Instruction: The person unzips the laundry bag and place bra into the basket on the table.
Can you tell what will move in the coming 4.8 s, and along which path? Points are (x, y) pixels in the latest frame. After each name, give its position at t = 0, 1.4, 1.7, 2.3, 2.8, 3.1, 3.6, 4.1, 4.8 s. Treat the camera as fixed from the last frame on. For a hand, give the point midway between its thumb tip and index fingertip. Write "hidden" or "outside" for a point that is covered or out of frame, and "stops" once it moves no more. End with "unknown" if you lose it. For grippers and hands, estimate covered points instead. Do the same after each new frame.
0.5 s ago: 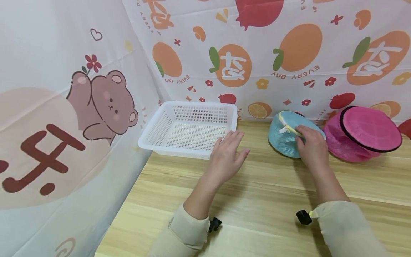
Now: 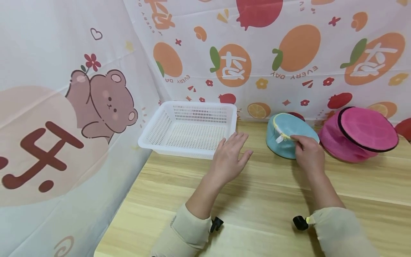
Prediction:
light blue mesh laundry bag with yellow zipper: (291, 135) (262, 154) (262, 154) (262, 156) stops
left hand: (240, 143) (252, 156) (252, 158) (246, 158) stops
right hand: (285, 138) (259, 160) (258, 160) (258, 161) (251, 163) stops

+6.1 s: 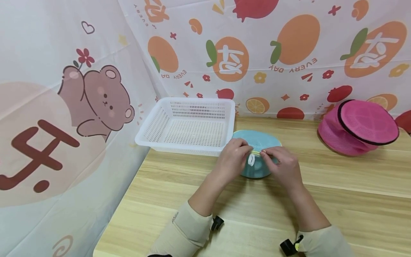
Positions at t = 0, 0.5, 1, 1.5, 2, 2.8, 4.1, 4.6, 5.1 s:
left hand: (241, 151) (248, 156) (246, 156) (245, 151) (248, 157) (250, 158) (249, 157) (242, 154) (240, 154)

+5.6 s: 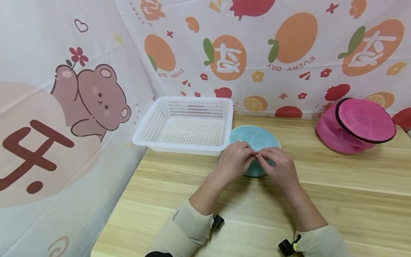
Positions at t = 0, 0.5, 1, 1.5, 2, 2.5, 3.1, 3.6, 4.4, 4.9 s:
left hand: (246, 157) (242, 156) (237, 151) (244, 156) (244, 157) (238, 152) (247, 159) stops
right hand: (246, 157) (251, 155) (252, 154) (247, 156) (250, 156) (255, 153) (248, 156) (252, 153) stops

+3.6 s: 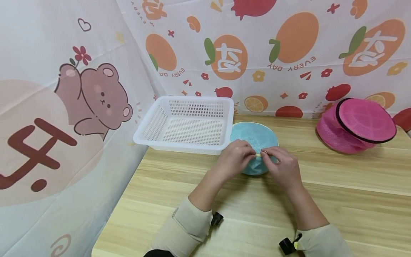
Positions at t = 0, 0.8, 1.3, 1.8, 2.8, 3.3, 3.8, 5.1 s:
left hand: (245, 157) (244, 154) (247, 155) (238, 148) (247, 155) (242, 151) (248, 155) (242, 150)
right hand: (252, 153) (252, 154) (254, 152) (258, 149) (250, 153) (257, 149) (252, 152) (260, 148)

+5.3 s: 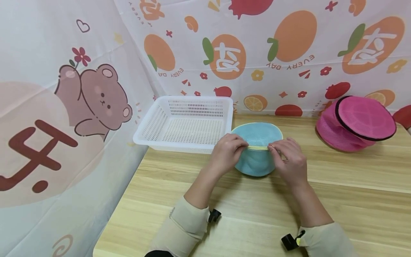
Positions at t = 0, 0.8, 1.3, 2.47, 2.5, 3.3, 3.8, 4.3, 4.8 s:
left hand: (237, 147) (246, 155) (239, 150) (240, 153) (239, 152) (247, 154) (240, 152) (239, 152) (246, 154)
right hand: (259, 147) (248, 154) (255, 149) (253, 150) (253, 150) (248, 151) (255, 148) (253, 151) (250, 151)

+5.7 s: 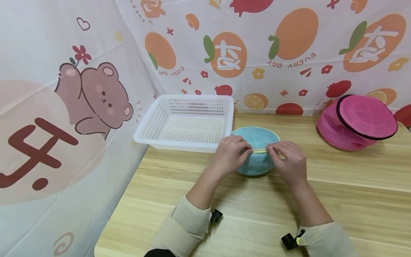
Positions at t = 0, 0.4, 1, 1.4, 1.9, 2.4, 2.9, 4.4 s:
left hand: (242, 152) (247, 155) (246, 152) (242, 152) (244, 156) (243, 154) (250, 160) (255, 151)
right hand: (258, 148) (249, 153) (259, 147) (263, 145) (254, 152) (273, 138) (269, 145) (273, 146)

